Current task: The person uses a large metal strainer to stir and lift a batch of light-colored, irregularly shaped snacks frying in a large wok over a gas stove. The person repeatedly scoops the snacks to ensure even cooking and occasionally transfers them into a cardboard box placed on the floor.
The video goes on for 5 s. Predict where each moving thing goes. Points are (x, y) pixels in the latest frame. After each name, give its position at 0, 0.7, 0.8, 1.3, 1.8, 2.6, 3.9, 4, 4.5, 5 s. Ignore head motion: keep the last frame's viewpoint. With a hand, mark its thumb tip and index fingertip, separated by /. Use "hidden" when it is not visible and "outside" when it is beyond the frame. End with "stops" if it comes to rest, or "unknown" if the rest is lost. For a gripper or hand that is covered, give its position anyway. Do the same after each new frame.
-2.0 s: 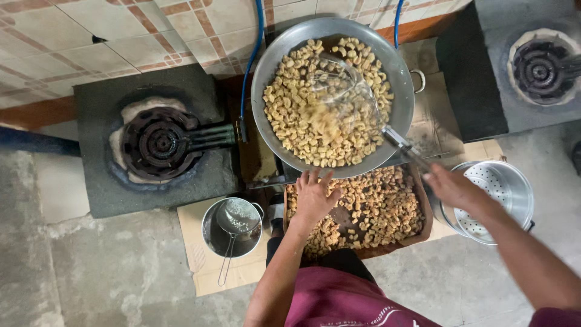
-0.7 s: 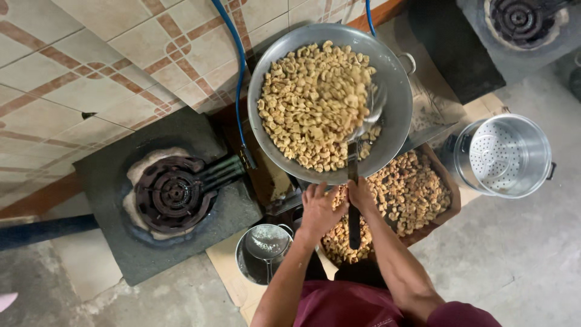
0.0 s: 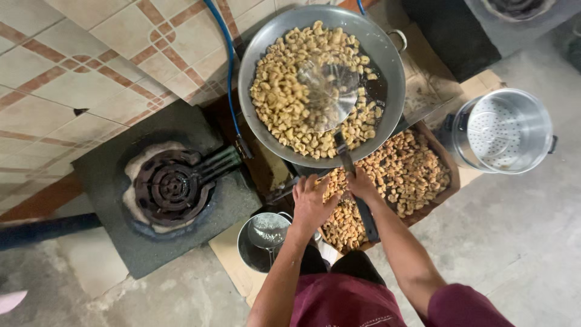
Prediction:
large wire strainer with black handle: (336, 125) (375, 152) (356, 157) (320, 145) (310, 153) (318, 177) (315, 155) (324, 160) (354, 171) (345, 175)
left hand: (338, 197)/(327, 177) (342, 217)/(336, 196) (327, 223)/(322, 202) (281, 199)/(282, 180) (272, 206)/(275, 187) (260, 205)/(262, 186) (300, 204)/(298, 186) (309, 205)/(307, 189) (341, 218)/(340, 213) (343, 238)/(348, 225)
right hand: (345, 169)/(345, 172) (355, 195)/(362, 192) (326, 194)/(330, 194) (292, 190)/(295, 192) (286, 196)/(291, 194) (259, 195)/(276, 196) (308, 206)/(307, 207) (319, 206)/(315, 210) (341, 225)/(345, 227) (346, 235)/(356, 226)

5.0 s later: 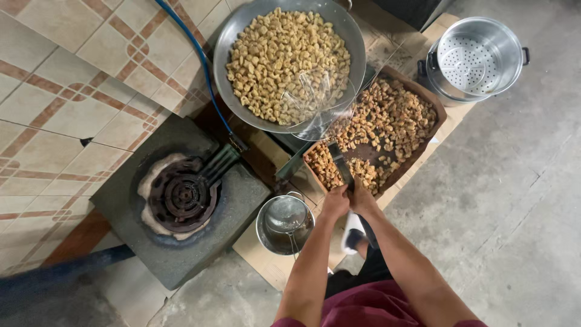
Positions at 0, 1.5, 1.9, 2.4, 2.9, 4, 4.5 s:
large wire strainer with black handle: (329, 136) (363, 109) (362, 106) (362, 102) (359, 109) (358, 112) (358, 115)
left hand: (343, 194)/(346, 182) (364, 162)/(354, 142) (364, 155)/(355, 144) (370, 147)/(367, 118) (356, 158)/(364, 129) (360, 169)/(368, 139) (362, 148)/(391, 110)
right hand: (346, 192)/(354, 181) (402, 160)/(402, 143) (398, 153)/(400, 137) (390, 151)/(393, 137) (390, 160)/(395, 143) (399, 160)/(400, 145) (397, 161)/(400, 144)

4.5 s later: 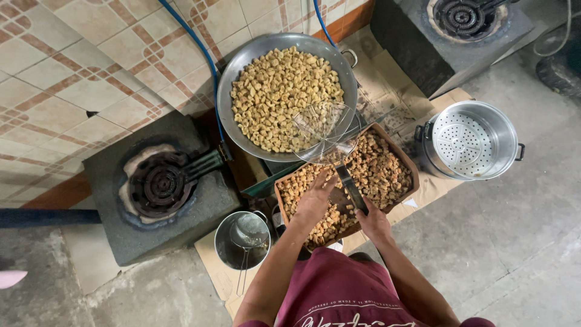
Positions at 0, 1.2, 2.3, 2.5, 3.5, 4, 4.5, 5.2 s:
large wire strainer with black handle: (335, 155) (325, 161) (333, 157) (334, 157) (334, 157) (333, 142) (324, 115) (292, 101)
left hand: (312, 190)/(342, 165) (310, 194)/(310, 179) (323, 191)/(317, 163) (324, 191)/(323, 167) (324, 199)/(328, 183) (315, 197)/(318, 177) (294, 174)/(297, 152) (282, 167)/(282, 143)
right hand: (357, 210)/(366, 194) (354, 211)/(364, 195) (352, 211)/(361, 192) (354, 212)/(363, 194) (352, 212)/(360, 195) (344, 187)/(350, 178) (331, 155)/(337, 148) (308, 134)/(312, 128)

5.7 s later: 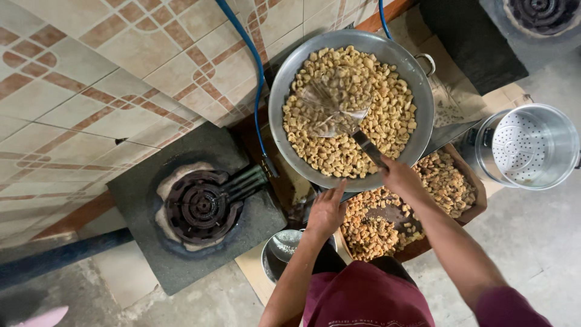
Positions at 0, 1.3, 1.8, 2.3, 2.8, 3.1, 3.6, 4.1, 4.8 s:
large wire strainer with black handle: (350, 127) (374, 163) (402, 161) (413, 146) (389, 129) (374, 114) (345, 128) (346, 142) (359, 161)
left hand: (345, 203)/(342, 179) (370, 223)/(368, 198) (389, 231)/(387, 205) (406, 227)/(410, 201) (377, 216)/(378, 191) (363, 215)/(364, 191) (345, 210)/(344, 185) (356, 214)/(356, 190) (367, 227)/(366, 201)
right hand: (384, 175)/(383, 162) (422, 201)/(416, 184) (448, 202)/(442, 186) (434, 198)/(436, 184) (406, 170)/(409, 160) (389, 157)/(391, 149) (371, 169)/(371, 158) (382, 187)/(382, 175) (404, 194)/(396, 181)

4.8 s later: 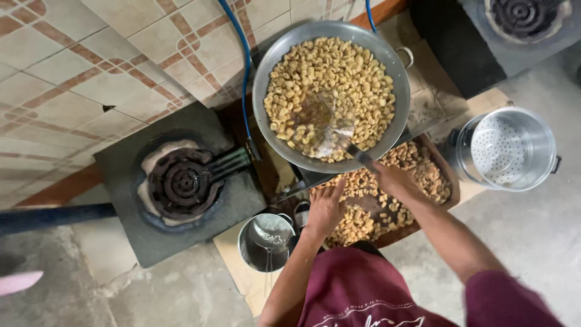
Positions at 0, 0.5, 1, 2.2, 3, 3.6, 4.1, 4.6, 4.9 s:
large wire strainer with black handle: (340, 141) (357, 147) (385, 147) (330, 117) (339, 147) (369, 140) (390, 134) (362, 112) (343, 126)
left hand: (342, 203)/(343, 177) (379, 203)/(378, 180) (394, 209)/(393, 186) (332, 196)/(336, 171) (339, 201)/(340, 176) (371, 213)/(369, 188) (372, 214)/(373, 189) (344, 209)/(348, 184) (336, 205)/(339, 179)
right hand: (380, 173)/(374, 162) (396, 178)/(388, 166) (424, 193)/(422, 177) (345, 160)/(347, 151) (372, 187)/(369, 173) (417, 177)/(410, 162) (413, 179)/(415, 166) (372, 154)/(379, 146) (359, 170)/(361, 162)

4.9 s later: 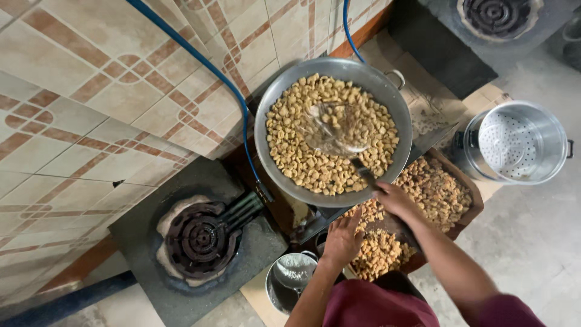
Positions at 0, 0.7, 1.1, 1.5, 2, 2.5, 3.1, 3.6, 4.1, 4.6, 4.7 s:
large wire strainer with black handle: (350, 152) (342, 165) (352, 170) (374, 168) (386, 162) (370, 148) (350, 173) (364, 174) (376, 168) (391, 162) (394, 154)
left hand: (361, 234)/(358, 208) (361, 235)/(358, 209) (370, 234)/(367, 208) (391, 240)/(385, 213) (409, 237)/(405, 210) (375, 229)/(372, 204) (356, 227)/(352, 199) (371, 229)/(365, 202) (388, 232)/(381, 207) (411, 234)/(404, 208) (408, 235)/(401, 209)
right hand: (376, 193)/(376, 184) (377, 198)/(372, 191) (396, 196)/(390, 188) (416, 192)/(407, 182) (418, 197)/(418, 183) (396, 187)/(395, 178) (386, 211)/(382, 200) (406, 205)/(398, 193) (425, 194)/(412, 182) (426, 192)/(426, 181) (429, 187)/(430, 175)

